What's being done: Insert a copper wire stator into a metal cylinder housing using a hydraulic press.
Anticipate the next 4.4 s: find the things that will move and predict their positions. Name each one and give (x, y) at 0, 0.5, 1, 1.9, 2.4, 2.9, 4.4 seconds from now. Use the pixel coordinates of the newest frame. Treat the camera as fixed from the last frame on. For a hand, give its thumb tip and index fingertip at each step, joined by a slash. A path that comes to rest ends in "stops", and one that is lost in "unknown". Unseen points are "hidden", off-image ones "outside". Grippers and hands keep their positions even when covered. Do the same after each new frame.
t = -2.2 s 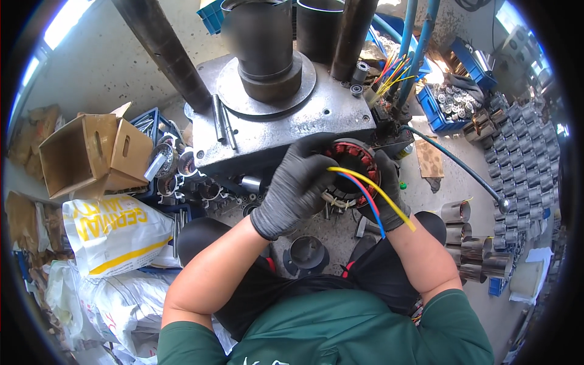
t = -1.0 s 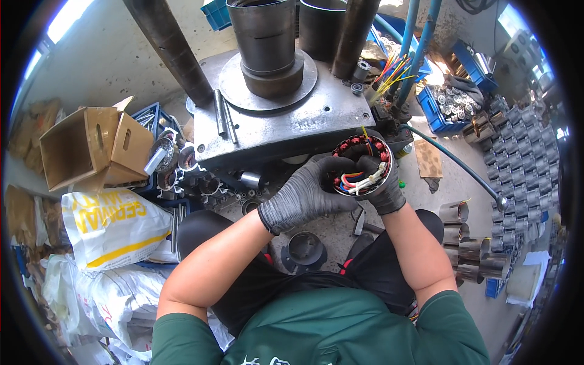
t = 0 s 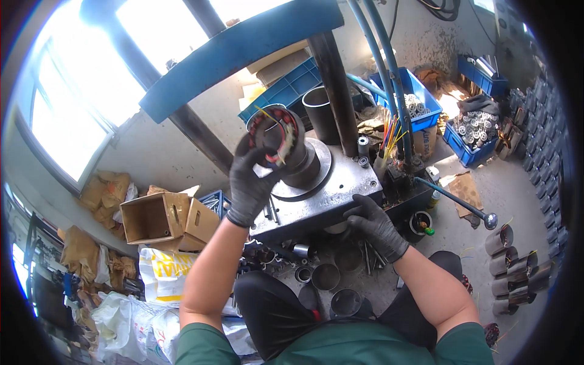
wound stator with colored leads: (275, 135) (262, 111) stops
shiny steel cylinder housing: (346, 304) (346, 304) (346, 304) (346, 304) (352, 303) (345, 267) (214, 123)
left hand: (288, 170)/(275, 149) (267, 126)/(260, 122) (269, 127)/(262, 123) (268, 142)/(255, 127) (294, 216)/(292, 206) (334, 263)/(336, 240) (192, 139)/(193, 141)
right hand: (349, 221)/(352, 197) (337, 227)/(339, 206) (333, 235)/(332, 215) (354, 281)/(354, 271) (366, 302)/(365, 301) (376, 259)/(377, 258) (450, 117)/(467, 87)

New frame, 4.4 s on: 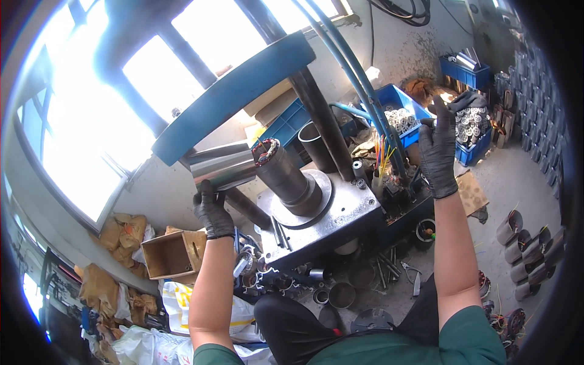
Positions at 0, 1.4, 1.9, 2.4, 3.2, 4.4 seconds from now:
shiny steel cylinder housing: (223, 167) (254, 135) (249, 138) (246, 138) (245, 138) (248, 147)
blue press lever with ball knob: hidden (428, 167) (433, 179) (430, 193) (439, 213) (441, 213)
left hand: (205, 182)/(207, 184) (235, 131)/(233, 124) (235, 127)/(226, 134) (240, 130)/(224, 124) (282, 162)/(244, 148) (302, 203)/(281, 191)
right hand: (427, 126)/(435, 95) (434, 124)/(433, 105) (440, 140)/(435, 132) (440, 187)/(434, 176) (458, 254)/(452, 244) (461, 257)/(469, 254)

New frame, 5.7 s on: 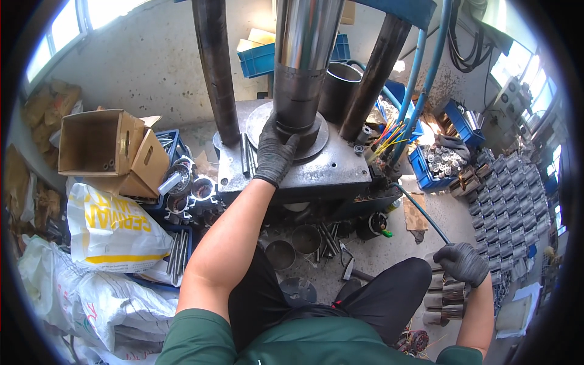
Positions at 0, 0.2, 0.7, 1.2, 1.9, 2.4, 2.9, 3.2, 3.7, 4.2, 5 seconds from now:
blue press lever with ball knob: (426, 215) (437, 193) (423, 211) (419, 214) (420, 215) (420, 217) (422, 215) (422, 214) stops
right hand: (443, 259)/(440, 256) (470, 185)/(467, 179) (441, 255)/(438, 246) (430, 266)/(435, 265) (432, 264)/(437, 264) (431, 265)/(437, 265) (439, 262)/(436, 258) (440, 260)/(436, 256) (445, 255)/(439, 250) stops

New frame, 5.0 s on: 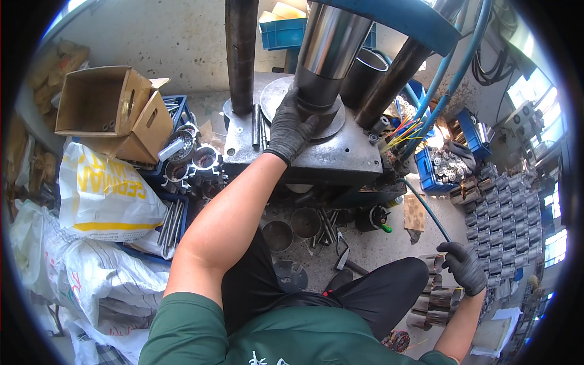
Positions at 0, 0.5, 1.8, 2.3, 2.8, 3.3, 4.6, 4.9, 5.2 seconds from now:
blue press lever with ball knob: (430, 212) (428, 211) (449, 168) (447, 169) (446, 171) (448, 178) (444, 202) stops
left hand: (314, 116)/(299, 87) (314, 117)/(300, 87) (306, 159)/(307, 133) (310, 157)/(314, 135) (326, 173)/(326, 164) (267, 127)/(268, 120) (278, 144)/(279, 133) (271, 140)/(265, 127) (280, 145)/(274, 130)
right hand: (446, 260)/(440, 252) (448, 259)/(440, 251) (483, 128)/(486, 129) (480, 127)/(485, 134) (480, 130)/(486, 137) (482, 148)/(486, 155) (477, 204)/(479, 204) (475, 208)/(476, 206) (475, 209)/(476, 206)

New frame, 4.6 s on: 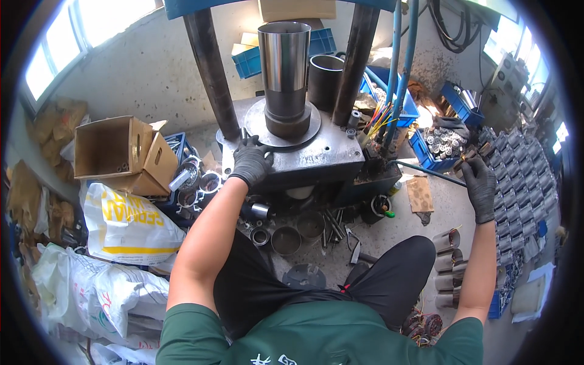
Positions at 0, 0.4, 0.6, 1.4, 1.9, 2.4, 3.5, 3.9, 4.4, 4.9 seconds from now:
shiny steel cylinder housing: (285, 57) (285, 57) (285, 57) (285, 57) (285, 57) (285, 57) (285, 57) (286, 60) (303, 65) (360, 161)
dark steel mandrel sleeve: (286, 104) (286, 104) (286, 104) (286, 104) (286, 104) (286, 104) (286, 104) (286, 104) (285, 107) (322, 115)
left hand: (268, 158)/(267, 148) (261, 155)/(254, 146) (269, 158)/(263, 147) (300, 178)/(297, 166) (283, 163)/(272, 150) (275, 161)/(269, 151) (349, 185)/(351, 156) (362, 191)/(369, 187) (281, 118)/(303, 114) (312, 132)/(311, 130)
right hand: (464, 164)/(466, 165) (463, 169)/(465, 167) (463, 170)/(465, 168) (464, 170)/(465, 168) (464, 171)/(465, 171) (460, 175)/(464, 173) (288, 53)/(284, 33) (259, 52)/(278, 48) (292, 87)/(291, 82) (366, 179)/(356, 160)

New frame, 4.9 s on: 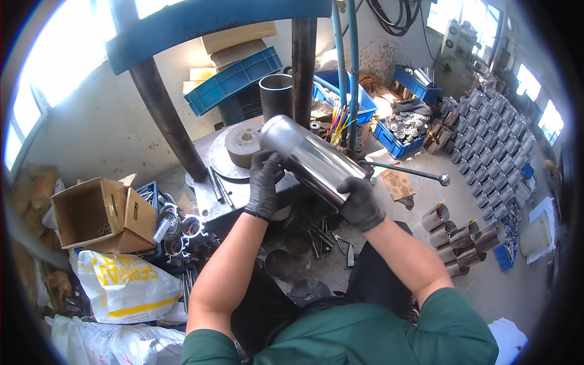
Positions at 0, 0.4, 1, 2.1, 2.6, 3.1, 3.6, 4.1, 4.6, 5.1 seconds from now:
shiny steel cylinder housing: (328, 172) (340, 190) (337, 194) (334, 197) (338, 205) (341, 199) (341, 200) (409, 212) (454, 219) hidden
dark steel mandrel sleeve: (282, 136) (298, 157) (293, 155) (293, 155) (299, 168) (307, 160) (305, 166) (288, 178) (289, 179) (303, 175)
left hand: (276, 156)/(274, 154) (292, 143)/(285, 139) (287, 141)/(287, 139) (300, 136)/(290, 140) (282, 148)/(284, 155) (287, 139)/(281, 137) (306, 137)/(295, 140) (291, 135)/(279, 141) (294, 135)/(282, 140) (300, 135)/(288, 139)
right hand: (338, 188)/(325, 172) (361, 193)/(339, 179) (350, 199)/(341, 196) (347, 199)/(335, 194) (368, 201)/(341, 193) (367, 198)/(344, 183) (368, 203)/(348, 192) (424, 200)/(419, 199) (459, 210)/(460, 206) (387, 211)/(384, 197)

